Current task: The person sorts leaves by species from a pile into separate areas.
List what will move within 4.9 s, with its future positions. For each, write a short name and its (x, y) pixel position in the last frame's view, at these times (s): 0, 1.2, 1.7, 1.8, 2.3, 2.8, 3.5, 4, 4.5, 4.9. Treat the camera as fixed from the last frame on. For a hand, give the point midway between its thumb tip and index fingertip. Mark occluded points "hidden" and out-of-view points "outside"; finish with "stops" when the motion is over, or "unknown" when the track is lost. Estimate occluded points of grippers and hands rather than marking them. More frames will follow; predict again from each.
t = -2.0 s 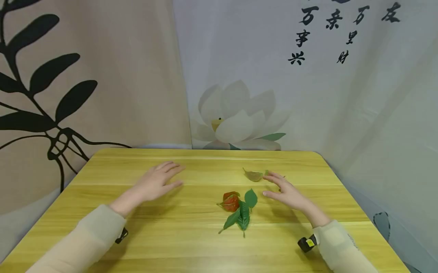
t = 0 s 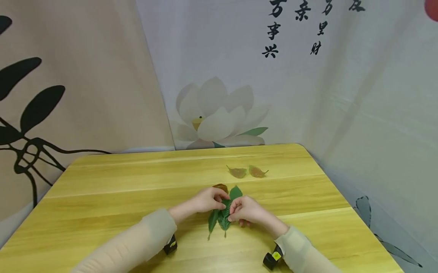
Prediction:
small green leaf: (227, 206) (221, 197) (210, 191) (203, 188) (159, 173) (116, 172) (110, 183) stops
left hand: (224, 203) (218, 192) (206, 186) (200, 183) (155, 168) (112, 167) (107, 178) (108, 178) stops

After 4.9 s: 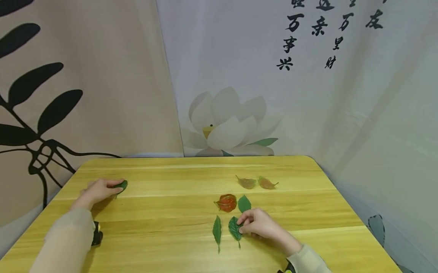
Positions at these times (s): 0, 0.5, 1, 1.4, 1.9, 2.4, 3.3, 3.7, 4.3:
broad dark green leaf: (235, 228) (235, 228) (229, 209) (201, 187) (178, 178) (163, 177) (143, 186) (137, 188) (133, 186)
right hand: (234, 228) (234, 227) (227, 208) (199, 187) (176, 177) (161, 176) (140, 185) (136, 187) (131, 187)

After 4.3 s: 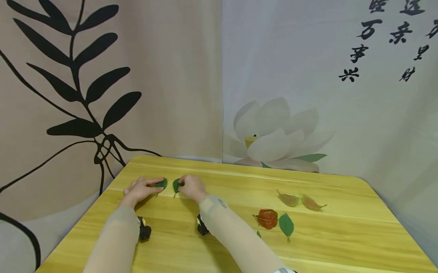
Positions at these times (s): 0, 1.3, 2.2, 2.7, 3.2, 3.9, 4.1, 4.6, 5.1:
long narrow green leaf: (259, 234) (259, 234) (259, 234) (259, 245) (262, 248) (260, 231) stops
left hand: (159, 184) (163, 166) (242, 225) (253, 235) (254, 243) (252, 225) (256, 226) (254, 221) (255, 226)
right hand: (174, 186) (228, 193) (283, 214) (282, 215) (282, 217) (281, 217) (281, 220) (280, 227) (280, 226)

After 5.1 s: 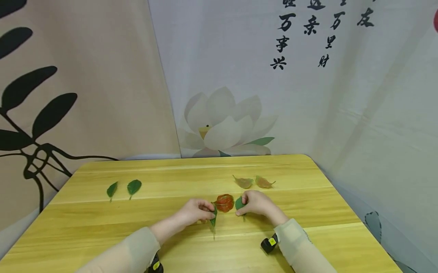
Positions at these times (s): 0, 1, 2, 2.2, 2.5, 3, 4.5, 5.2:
long narrow green leaf: (214, 218) (207, 222) (207, 222) (206, 222) (207, 222) (207, 222) (207, 222) (197, 208)
oval green leaf: (240, 205) (241, 203) (242, 199) (246, 198) (246, 197) (247, 199) (243, 202) (244, 204)
left hand: (211, 213) (209, 217) (209, 218) (209, 217) (209, 216) (210, 217) (210, 216) (199, 203)
right hand: (236, 209) (236, 206) (237, 202) (238, 198) (239, 194) (238, 193) (239, 200) (239, 201)

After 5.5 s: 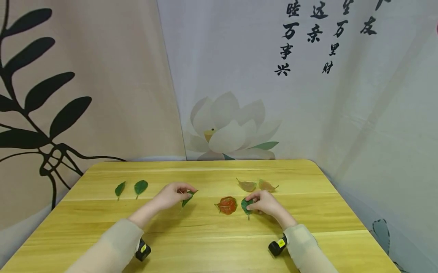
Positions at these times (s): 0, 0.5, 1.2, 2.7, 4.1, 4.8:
long narrow green leaf: (188, 198) (169, 184) (156, 183) (155, 187) stops
oval green leaf: (246, 206) (247, 207) (247, 205) (247, 205) (218, 179) (183, 176)
left hand: (190, 192) (171, 178) (156, 178) (155, 185) stops
right hand: (242, 204) (242, 204) (242, 203) (242, 201) (214, 177) (178, 174)

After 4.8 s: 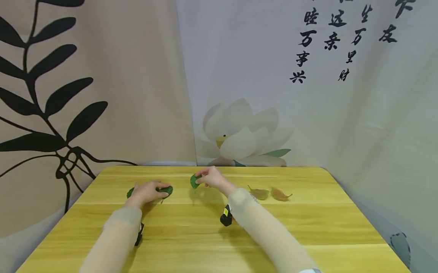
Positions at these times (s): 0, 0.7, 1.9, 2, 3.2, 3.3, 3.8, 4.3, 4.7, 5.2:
oval green leaf: (195, 181) (182, 191) stops
red leaf: (241, 212) (241, 212) (241, 212) (241, 212) (241, 212) (241, 212) (246, 217) (247, 217) (250, 219) (249, 220)
left hand: (165, 190) (165, 190) (166, 184) (167, 182) (239, 204) (240, 206) (243, 211) (245, 214) (247, 215) (248, 208)
right hand: (190, 179) (178, 188) (188, 176) (193, 175) (263, 198) (260, 200) (272, 190) (271, 189) (270, 193) (271, 194)

